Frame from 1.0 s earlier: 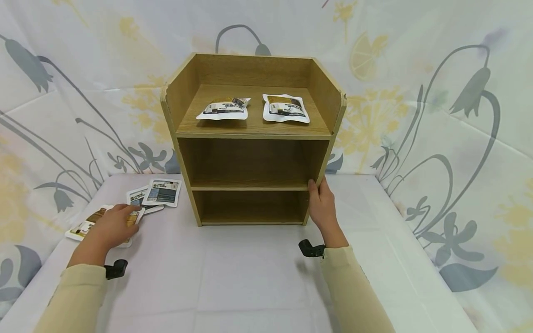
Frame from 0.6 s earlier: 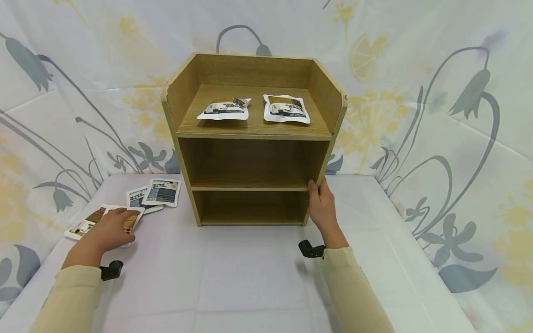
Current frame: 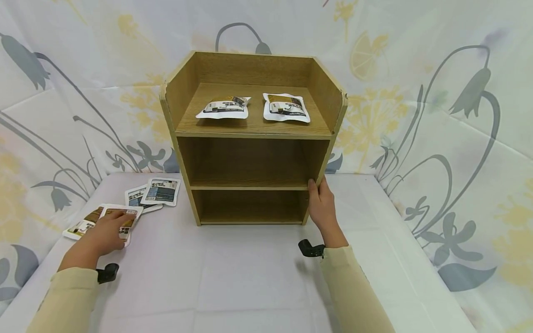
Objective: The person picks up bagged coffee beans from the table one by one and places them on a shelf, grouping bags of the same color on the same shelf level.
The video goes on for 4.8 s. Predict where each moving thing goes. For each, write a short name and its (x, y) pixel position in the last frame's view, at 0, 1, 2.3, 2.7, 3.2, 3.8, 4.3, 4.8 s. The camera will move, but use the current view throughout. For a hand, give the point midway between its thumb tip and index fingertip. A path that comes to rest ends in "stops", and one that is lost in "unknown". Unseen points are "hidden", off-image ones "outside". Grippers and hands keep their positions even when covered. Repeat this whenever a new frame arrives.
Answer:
brown and white coffee bag: (118, 222) (124, 218) (136, 211) (143, 207) (148, 203) (154, 201) (163, 196) (180, 189)
left hand: (134, 229) (140, 221) (135, 204) (139, 199) (143, 196) (151, 193) (159, 189) (171, 183)

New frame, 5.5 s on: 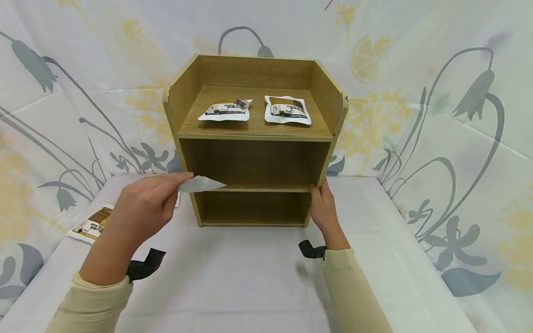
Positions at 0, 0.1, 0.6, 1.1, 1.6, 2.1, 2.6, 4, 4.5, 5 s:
brown and white coffee bag: (197, 185) (199, 184) (209, 184) (213, 182) (223, 181) (227, 176) (230, 171) (231, 167) stops
left hand: (186, 179) (188, 179) (198, 178) (205, 178) (220, 186) (230, 185) (235, 183) (229, 182) (222, 188) (207, 193)

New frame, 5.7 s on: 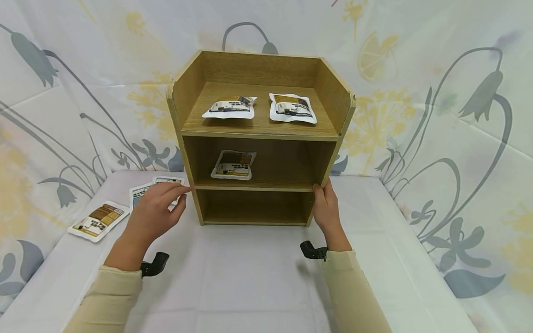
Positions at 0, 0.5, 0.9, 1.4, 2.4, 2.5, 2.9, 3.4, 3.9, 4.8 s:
brown and white coffee bag: (99, 221) (99, 221) (99, 221) (99, 221) (99, 221) (99, 221) (99, 221) (101, 218) (106, 216) (108, 214)
left hand: (189, 193) (177, 197) (170, 200) (156, 202) (135, 211) (134, 211) (130, 213) (127, 218) (115, 220) (114, 221)

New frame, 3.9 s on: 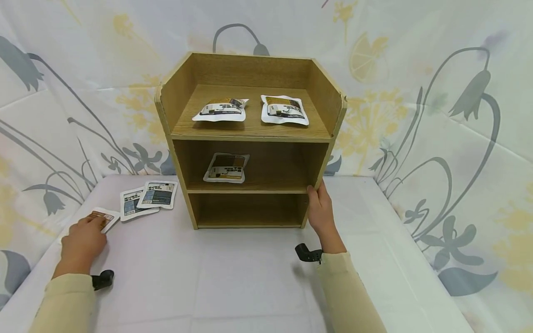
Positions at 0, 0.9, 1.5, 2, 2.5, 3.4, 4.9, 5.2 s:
brown and white coffee bag: (93, 223) (95, 221) (100, 220) (110, 214) (124, 210) (154, 215) (195, 204) (205, 196)
left hand: (106, 226) (105, 227) (103, 220) (106, 211) (118, 207) (150, 203) (189, 191) (196, 183)

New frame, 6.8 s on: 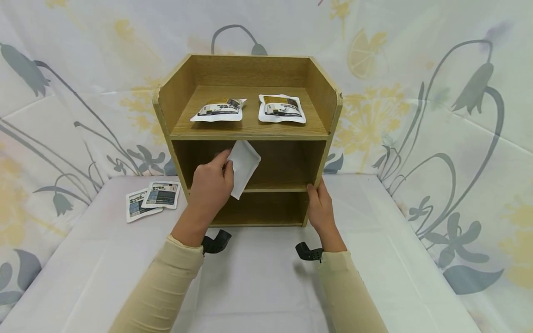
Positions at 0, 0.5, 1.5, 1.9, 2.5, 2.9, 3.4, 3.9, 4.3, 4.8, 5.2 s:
brown and white coffee bag: (242, 167) (252, 164) (264, 162) (283, 157) (280, 170) (282, 174) (280, 173) stops
left hand: (235, 157) (245, 158) (259, 157) (287, 160) (299, 179) (285, 186) (280, 186) (289, 182) (288, 179) (271, 181) (261, 185)

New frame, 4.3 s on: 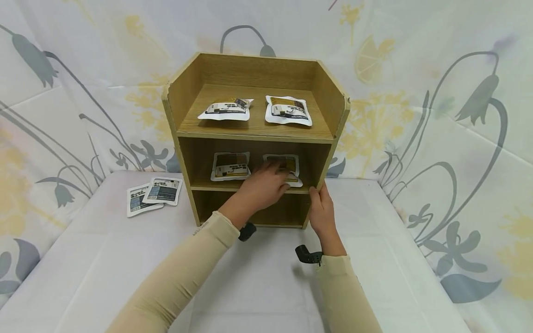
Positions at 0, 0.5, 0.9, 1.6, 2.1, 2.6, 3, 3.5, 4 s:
left hand: (291, 181) (275, 181) (264, 186) (241, 194) (226, 197) (202, 205) (183, 204) (175, 204) (172, 203)

